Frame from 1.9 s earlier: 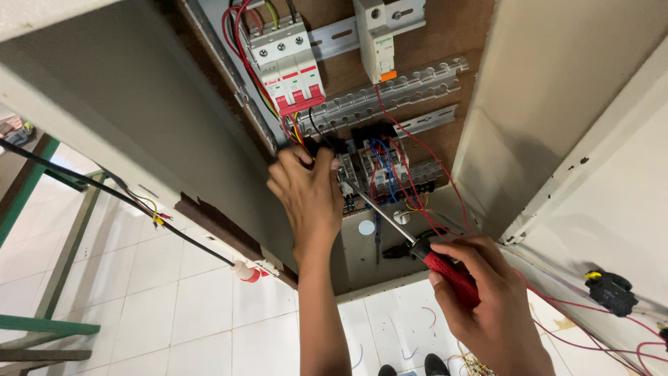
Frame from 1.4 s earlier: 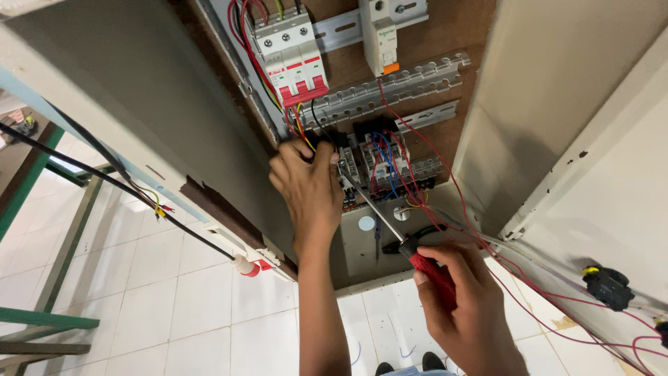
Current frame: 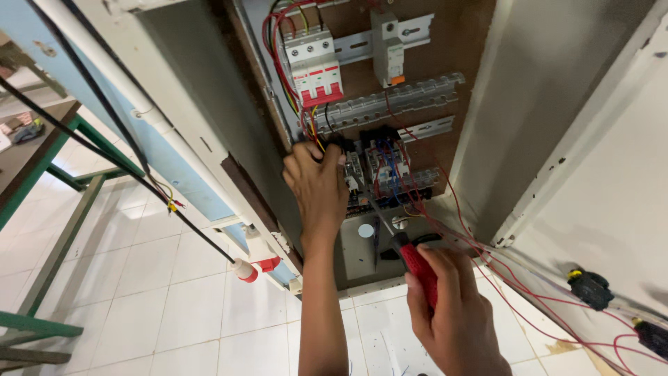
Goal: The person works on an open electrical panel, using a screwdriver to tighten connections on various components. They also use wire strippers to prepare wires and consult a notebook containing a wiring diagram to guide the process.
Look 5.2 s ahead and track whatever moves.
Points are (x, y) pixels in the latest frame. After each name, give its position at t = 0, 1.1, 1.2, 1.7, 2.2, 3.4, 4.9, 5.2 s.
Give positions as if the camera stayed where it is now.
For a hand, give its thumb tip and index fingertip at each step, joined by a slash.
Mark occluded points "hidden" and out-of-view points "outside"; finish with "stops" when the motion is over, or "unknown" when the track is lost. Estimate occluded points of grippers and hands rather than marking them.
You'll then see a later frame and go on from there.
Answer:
red and black screwdriver: (402, 241) (408, 232) (410, 228) (405, 227) (408, 227) (407, 229) (403, 237) (396, 236)
left hand: (327, 177)/(337, 162) (328, 171)/(333, 157) (326, 171)/(333, 158) (325, 176)/(335, 158) (324, 179)/(334, 156) (337, 166)/(342, 152) stops
right hand: (410, 280)/(424, 248) (411, 272)/(411, 255) (423, 257)/(417, 257) (428, 267)/(413, 264) (422, 273)/(443, 228) (422, 256)/(414, 250) (432, 275)/(430, 258) (414, 278)/(415, 259)

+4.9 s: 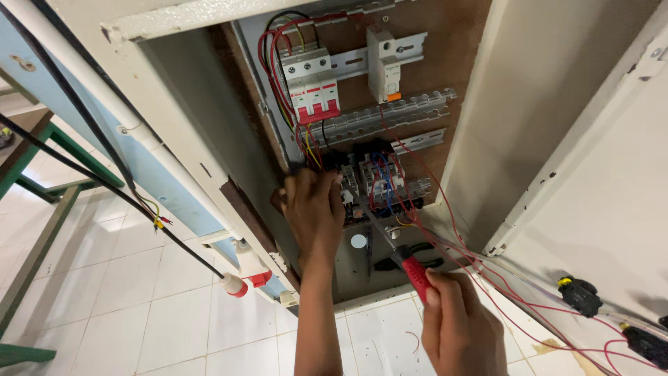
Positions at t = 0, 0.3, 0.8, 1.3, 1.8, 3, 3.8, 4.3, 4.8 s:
red and black screwdriver: (402, 255) (396, 254) (395, 257) (391, 262) (398, 254) (394, 250) (402, 248) (396, 263) (377, 269)
left hand: (333, 181)/(338, 178) (334, 185)/(338, 179) (334, 184)/(338, 179) (332, 186)/(338, 181) (333, 186)/(339, 181) (337, 177)/(346, 172) (338, 178)/(347, 172) (336, 178)/(346, 172) (332, 200)/(330, 180)
right hand: (433, 293)/(430, 275) (415, 297)/(416, 278) (414, 305)/(424, 277) (394, 321)/(403, 291) (420, 308)/(421, 280) (415, 307)/(416, 293) (429, 302)/(433, 282) (411, 303)/(413, 277) (374, 321)/(381, 283)

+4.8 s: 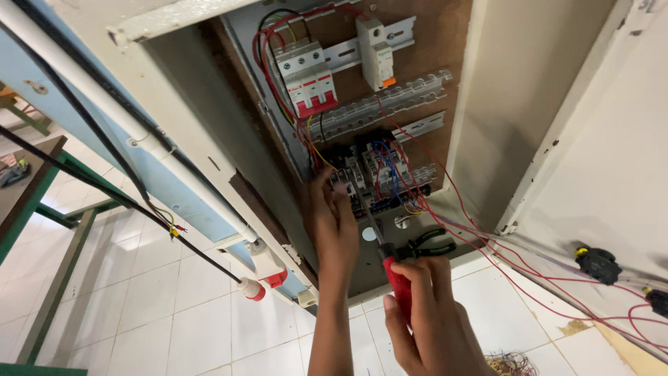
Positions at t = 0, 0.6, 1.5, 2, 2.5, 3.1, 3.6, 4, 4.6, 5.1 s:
red and black screwdriver: (387, 252) (384, 254) (400, 248) (403, 236) (411, 228) (407, 228) (399, 238) (406, 231) (398, 226) (404, 230)
left hand: (338, 190)/(334, 170) (403, 302)/(374, 278) (339, 162)/(331, 155) (340, 164)/(340, 157) (339, 163)/(344, 152) stops
right hand: (389, 302)/(393, 265) (403, 302)/(396, 269) (420, 296)/(407, 286) (427, 271)/(400, 278) (422, 284)/(438, 243) (425, 258)/(408, 267) (458, 324)/(415, 270) (463, 278)/(415, 271) (402, 276)/(391, 266) (426, 284)/(393, 270)

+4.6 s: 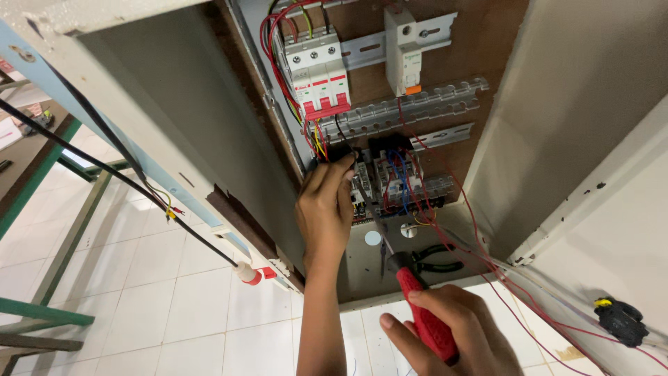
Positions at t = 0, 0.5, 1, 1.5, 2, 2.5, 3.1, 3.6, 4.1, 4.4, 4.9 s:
red and black screwdriver: (400, 262) (406, 264) (407, 264) (404, 264) (405, 265) (406, 265) (405, 264) (442, 257) (431, 237) (369, 232) (403, 236)
short black wire: (342, 135) (345, 136) (346, 136) (344, 138) (346, 137) (349, 133) (342, 139) (334, 145) (334, 146) (334, 148) (329, 139)
left hand: (343, 174)/(356, 159) (346, 174)/(357, 160) (346, 174)/(357, 163) (344, 172)/(355, 166) (348, 173)/(356, 167) (333, 200)/(359, 167) (346, 169)/(354, 169) (350, 177)/(350, 166) (355, 182)/(349, 171) (364, 183)/(356, 165) (341, 172)/(344, 160)
right hand: (396, 319)/(384, 310) (423, 328)/(386, 310) (435, 322)/(397, 310) (416, 311)/(395, 312) (422, 317)/(397, 312) (423, 318)/(398, 312) (414, 334)/(388, 303) (462, 295)/(466, 248) (409, 234)/(423, 229) (359, 201)/(381, 215) (395, 217)/(402, 231)

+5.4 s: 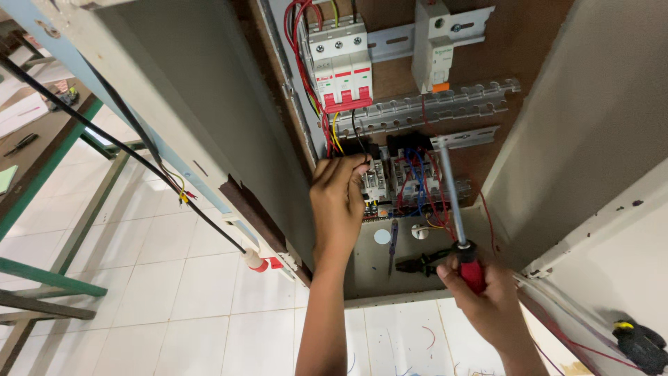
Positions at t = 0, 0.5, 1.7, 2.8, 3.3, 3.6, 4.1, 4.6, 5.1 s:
red and black screwdriver: (463, 249) (445, 263) (441, 272) (425, 278) (414, 280) (416, 282) (407, 278) (412, 276) (404, 275)
left hand: (352, 172)/(369, 161) (354, 171)/(372, 163) (359, 169)/(373, 166) (362, 173)/(372, 164) (359, 173)/(369, 165) (362, 172)/(367, 168) (365, 176)/(363, 184) (364, 176)/(363, 189) (367, 176)/(367, 183)
right hand: (441, 268)/(455, 276) (437, 283)/(461, 296) (445, 303)/(454, 278) (444, 316)/(432, 291) (432, 329)/(422, 305) (408, 318)/(427, 304) (407, 323)/(413, 315) (427, 323)/(439, 306) (401, 331)/(431, 313)

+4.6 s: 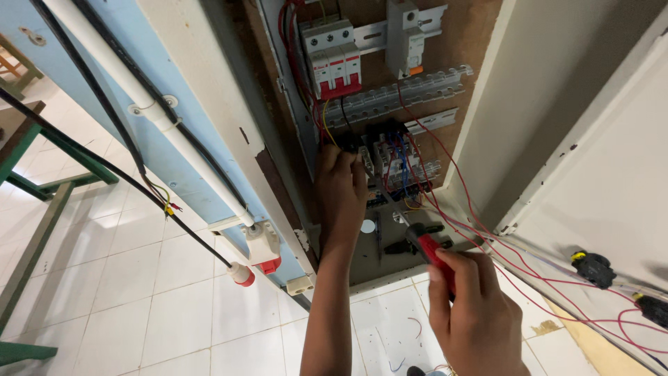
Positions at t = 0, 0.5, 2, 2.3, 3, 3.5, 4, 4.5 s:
red and black screwdriver: (415, 233) (408, 235) (418, 230) (414, 230) (417, 231) (411, 232) (413, 227) (426, 224)
left hand: (356, 158)/(356, 171) (359, 158)/(358, 166) (356, 162)/(359, 166) (356, 161)/(357, 170) (357, 160)/(358, 169) (354, 160)/(359, 166) (356, 162)/(360, 166) (357, 158)/(344, 151)
right hand: (435, 270)/(443, 253) (413, 285)/(437, 262) (433, 271)/(452, 249) (421, 280)/(446, 254) (435, 281)/(451, 254) (430, 267)/(443, 251) (432, 266)/(447, 247) (440, 262)/(457, 241)

